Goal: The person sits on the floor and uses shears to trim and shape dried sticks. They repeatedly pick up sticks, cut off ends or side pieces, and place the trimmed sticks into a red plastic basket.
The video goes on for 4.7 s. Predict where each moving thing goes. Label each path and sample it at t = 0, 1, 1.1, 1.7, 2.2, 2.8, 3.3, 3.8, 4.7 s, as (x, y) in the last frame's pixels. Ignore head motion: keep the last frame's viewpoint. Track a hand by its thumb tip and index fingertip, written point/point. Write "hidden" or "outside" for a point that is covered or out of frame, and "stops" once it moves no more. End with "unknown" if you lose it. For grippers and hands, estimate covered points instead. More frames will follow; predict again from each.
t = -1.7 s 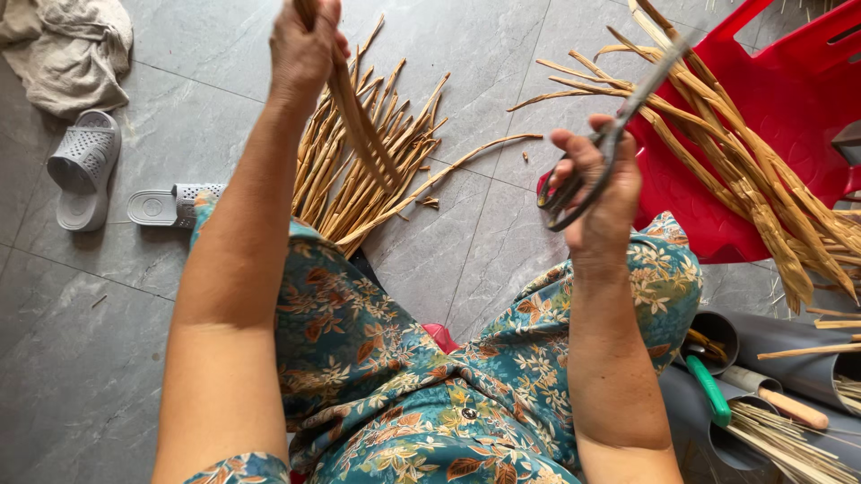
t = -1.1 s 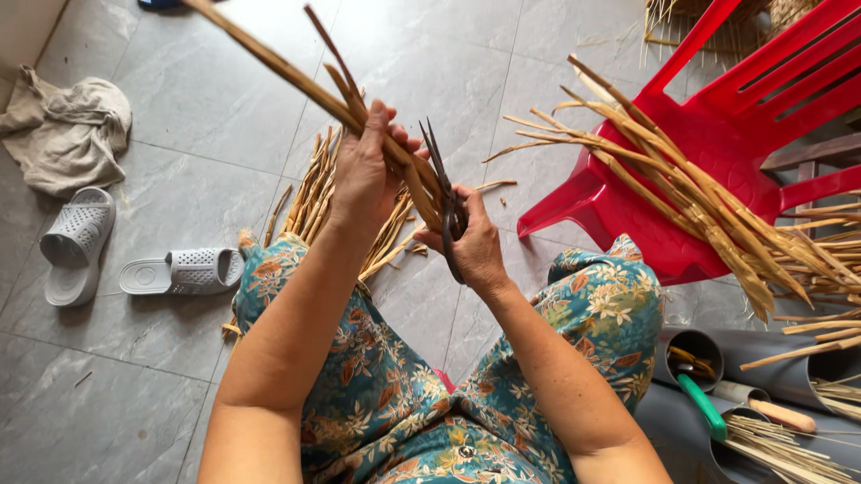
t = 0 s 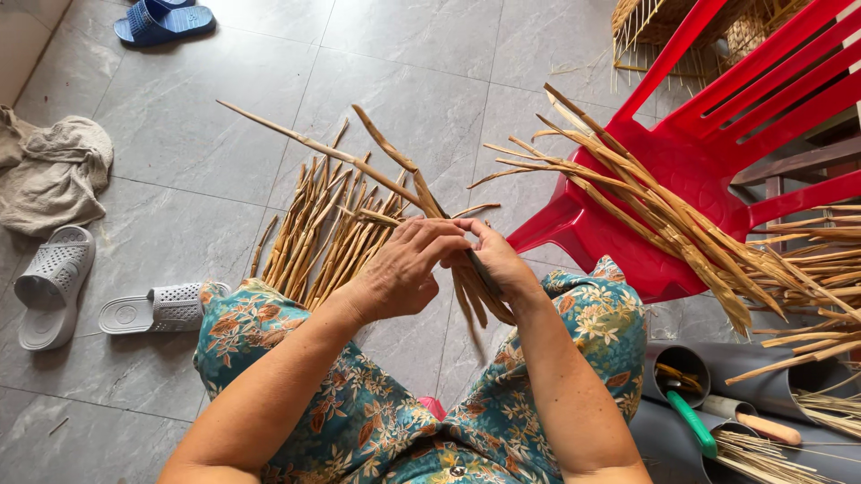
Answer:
metal shears: (480, 272) (475, 267) (470, 238) (561, 211) (515, 188) (525, 187) (467, 236) (465, 234) (486, 218)
bunch of dried stalks: (437, 222) (429, 229) (417, 210) (339, 198) (411, 229) (438, 244) (409, 228) (413, 230) (425, 236)
left hand: (429, 273)/(470, 241) (441, 228)/(429, 228) (438, 211)/(442, 210) (376, 186)/(360, 172) (434, 216)/(442, 215) (472, 238)/(471, 237) (432, 208)/(432, 200) (440, 212)/(439, 207) (452, 223)/(453, 217)
right hand: (446, 251)/(445, 228) (451, 248)/(445, 250) (459, 241)/(463, 222) (545, 229)/(559, 209) (478, 239)/(507, 195) (490, 230)/(514, 191) (444, 275)/(466, 230) (440, 276)/(464, 227) (455, 256)/(475, 219)

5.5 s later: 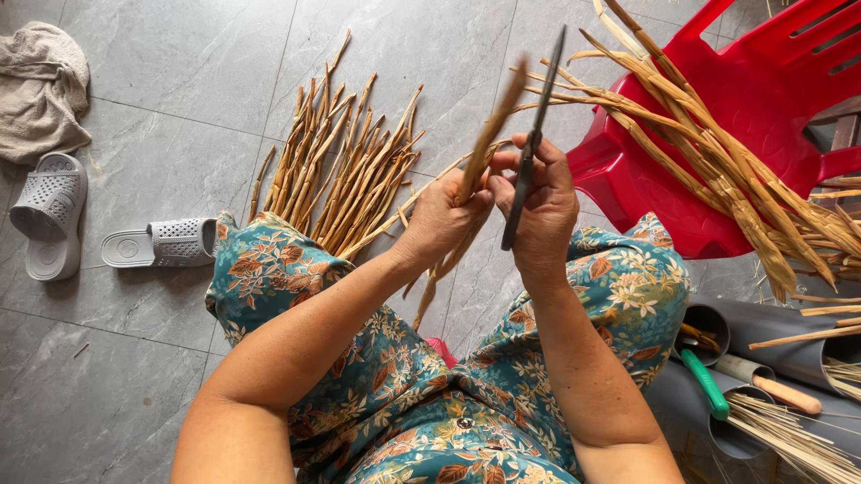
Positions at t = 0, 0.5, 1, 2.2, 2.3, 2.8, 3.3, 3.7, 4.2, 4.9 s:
metal shears: (533, 141) (549, 142) (569, 134) (498, 170) (487, 172) (476, 172) (476, 174) (483, 170) (518, 143) (522, 149)
bunch of dried stalks: (464, 195) (467, 190) (455, 191) (440, 187) (438, 186) (436, 189) (435, 187) (439, 194) (459, 210) (450, 197)
left hand: (491, 191)/(491, 193) (495, 188)/(493, 203) (482, 174)/(485, 198) (456, 157)/(465, 148) (452, 154)/(459, 143) (451, 150)/(459, 146) (450, 152)/(455, 151) (460, 162)/(463, 160) (489, 192)/(488, 172) (480, 190)/(483, 180)
right hand: (494, 180)/(520, 140) (516, 173)/(525, 134) (525, 165)/(555, 130) (468, 202)/(499, 158) (460, 210)/(492, 166) (445, 212)/(482, 165) (447, 207)/(477, 169) (458, 202)/(477, 174) (476, 180)/(506, 141) (492, 184)/(500, 148)

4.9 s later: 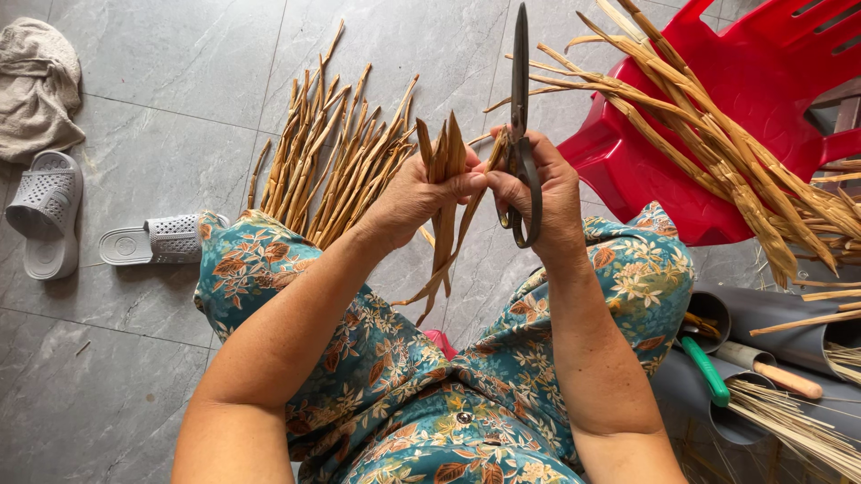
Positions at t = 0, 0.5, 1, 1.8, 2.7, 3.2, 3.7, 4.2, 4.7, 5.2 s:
metal shears: (519, 137) (493, 163) (478, 160) (479, 162) (487, 132) (661, 161) (811, 282) (817, 257) (797, 254) (727, 164)
bunch of dried stalks: (448, 188) (431, 180) (432, 180) (431, 179) (442, 210) outside (768, 96) (706, 99) hidden hidden
left hand: (478, 180)/(480, 170) (457, 157)/(454, 140) (457, 157)/(456, 147) (456, 156)/(457, 149) (449, 223)/(461, 203) (408, 23)/(395, 22) (771, 156)/(802, 133) (704, 196)/(760, 139) (368, 44)/(364, 45) (332, 211)/(326, 208)
right hand: (490, 173)/(497, 137) (465, 197)/(494, 153) (451, 204)/(479, 156) (455, 195)/(477, 159) (461, 159)/(485, 128) (621, 162)/(648, 139) (757, 267)/(787, 244) (767, 247)/(783, 224) (790, 238)/(794, 224) (690, 172)/(696, 157)

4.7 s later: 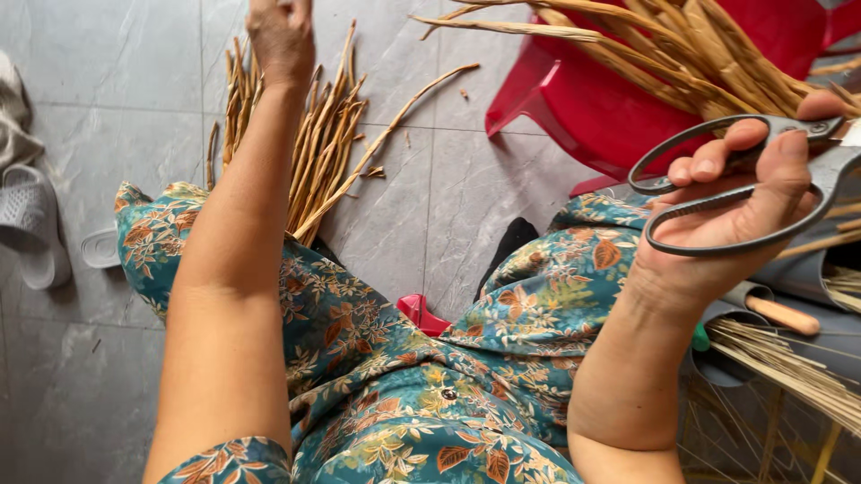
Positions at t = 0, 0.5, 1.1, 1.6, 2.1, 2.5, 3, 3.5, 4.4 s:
metal shears: (794, 168) (704, 69) (622, 42) (477, 76) (435, 128) (408, 122) (444, 113) (460, 102) (465, 119)
bunch of dried stalks: hidden hidden (314, 125) (334, 78) (416, 98) (359, 123) (316, 116) (333, 123) (320, 138)
left hand: outside (318, 183)/(313, 180) (312, 151)/(308, 143) (348, 87)/(347, 75) (385, 143)/(386, 78) (369, 96)/(378, 61) (339, 102)/(362, 88) (358, 124)/(357, 105) (347, 133)/(339, 99)
right hand: (783, 150)/(793, 131) (659, 86)/(671, 65) (585, 62)/(595, 37) (447, 101)/(464, 73) (400, 140)/(418, 105) (381, 164)/(392, 128) (418, 149)/(433, 108) (429, 138)/(447, 102) (440, 168)/(463, 125)

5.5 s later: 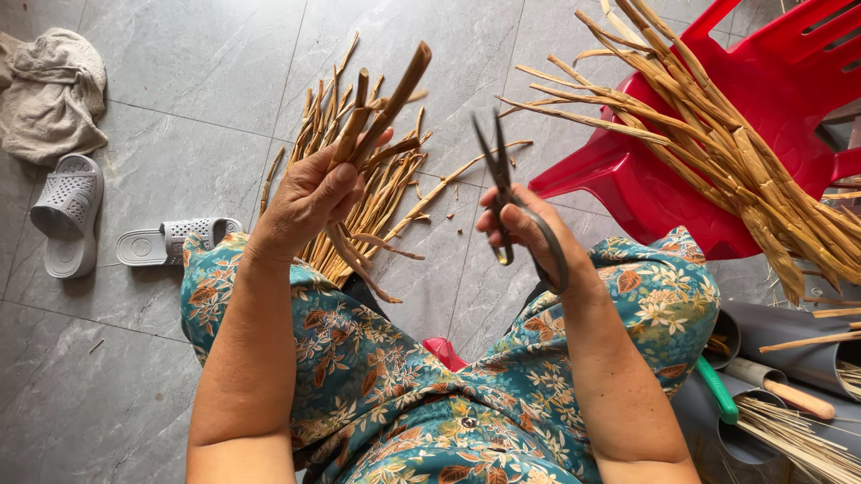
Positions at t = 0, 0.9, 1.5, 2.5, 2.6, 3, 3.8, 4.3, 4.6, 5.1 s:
metal shears: (506, 196) (516, 164) (451, 196) (471, 175) (456, 179) (472, 181) (486, 175) (516, 171) (559, 153) (564, 148)
bunch of dried stalks: (350, 159) (348, 146) (396, 120) (355, 140) (361, 140) (385, 150) (461, 215) (463, 182) (426, 173) (456, 198)
left hand: (352, 169)/(378, 141) (354, 149)/(385, 132) (380, 110)/(391, 86) (395, 133)/(415, 149) (395, 129)/(415, 144) (447, 206)/(445, 173) (449, 214)/(458, 194) (452, 196)/(462, 177) (441, 174)/(452, 172) (473, 204)/(491, 207)
right hand: (509, 213)/(487, 204) (490, 177)/(490, 166) (422, 208)/(431, 177) (449, 211)/(480, 165) (445, 210)/(467, 168) (458, 213)/(474, 180) (467, 187)/(455, 197) (516, 162)/(491, 158) (513, 176)/(536, 141) (513, 172)/(539, 132)

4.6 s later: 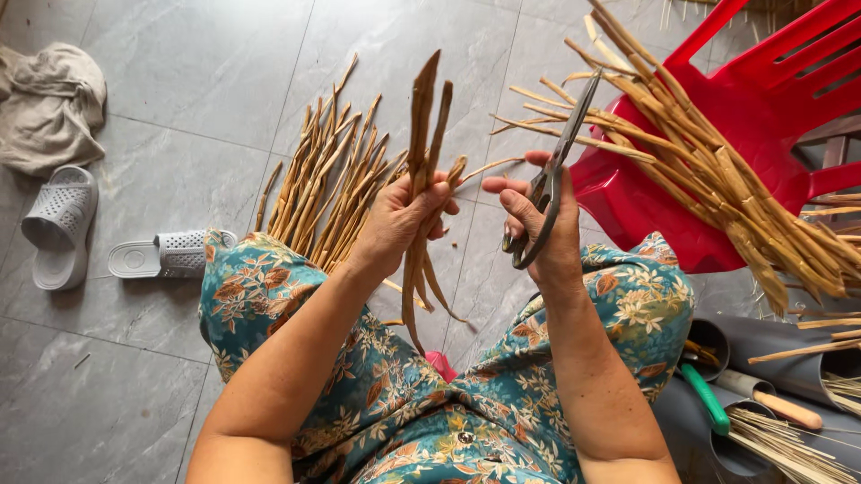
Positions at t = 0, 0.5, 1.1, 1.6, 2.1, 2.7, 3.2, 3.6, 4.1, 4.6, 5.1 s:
metal shears: (552, 169) (556, 165) (485, 203) (477, 205) (474, 205) (515, 173) (499, 181) (482, 197) (469, 201) (470, 205) (482, 200)
bunch of dried stalks: (422, 188) (451, 212) (428, 197) (435, 199) (437, 199) (471, 228) (437, 200) (414, 198) (414, 198) (413, 196) (424, 204)
left hand: (437, 189)/(447, 187) (468, 218)/(486, 221) (441, 190)/(449, 183) (451, 198)/(457, 189) (455, 199)/(458, 192) (488, 236)/(490, 214) (453, 194)/(463, 186) (444, 185)/(439, 183) (445, 187)/(442, 184) (444, 186)/(442, 187) (454, 197)/(452, 198)
right hand: (507, 192)/(529, 158) (508, 187)/(531, 150) (448, 231)/(475, 186) (441, 230)/(468, 189) (446, 229)/(462, 196) (482, 198)/(507, 166) (471, 212)/(488, 179) (452, 226)/(482, 184) (442, 233)/(469, 195) (447, 232)/(464, 201) (455, 220)/(473, 197)

